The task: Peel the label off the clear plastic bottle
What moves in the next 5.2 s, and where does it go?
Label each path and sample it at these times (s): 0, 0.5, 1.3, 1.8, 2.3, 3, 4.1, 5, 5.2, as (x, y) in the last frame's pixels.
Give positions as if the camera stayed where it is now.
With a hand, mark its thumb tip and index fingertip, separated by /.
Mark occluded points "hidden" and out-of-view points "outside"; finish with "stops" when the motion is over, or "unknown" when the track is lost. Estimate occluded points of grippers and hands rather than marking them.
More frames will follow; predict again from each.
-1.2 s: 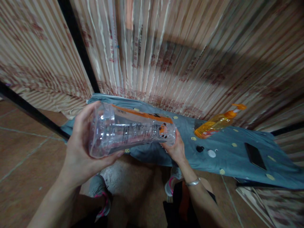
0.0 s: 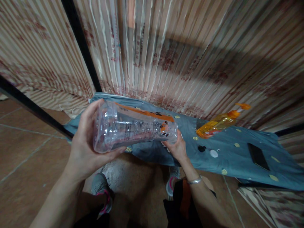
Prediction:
left hand: (128, 147)/(101, 99) (128, 148)/(100, 97) (126, 148)/(98, 104) (128, 148)/(102, 103) (127, 148)/(103, 103) (125, 150)/(100, 102) (126, 154)/(97, 101) stops

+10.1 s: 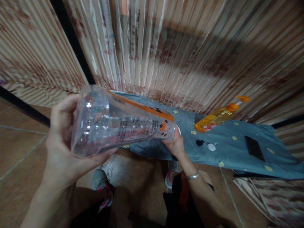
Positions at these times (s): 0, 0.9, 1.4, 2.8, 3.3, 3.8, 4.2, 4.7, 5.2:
left hand: (123, 153)/(89, 92) (122, 150)/(87, 93) (125, 149)/(86, 89) (126, 147)/(85, 89) (125, 149)/(86, 90) (125, 146)/(85, 87) (126, 146)/(87, 88) (122, 144)/(83, 84) (123, 145)/(85, 83)

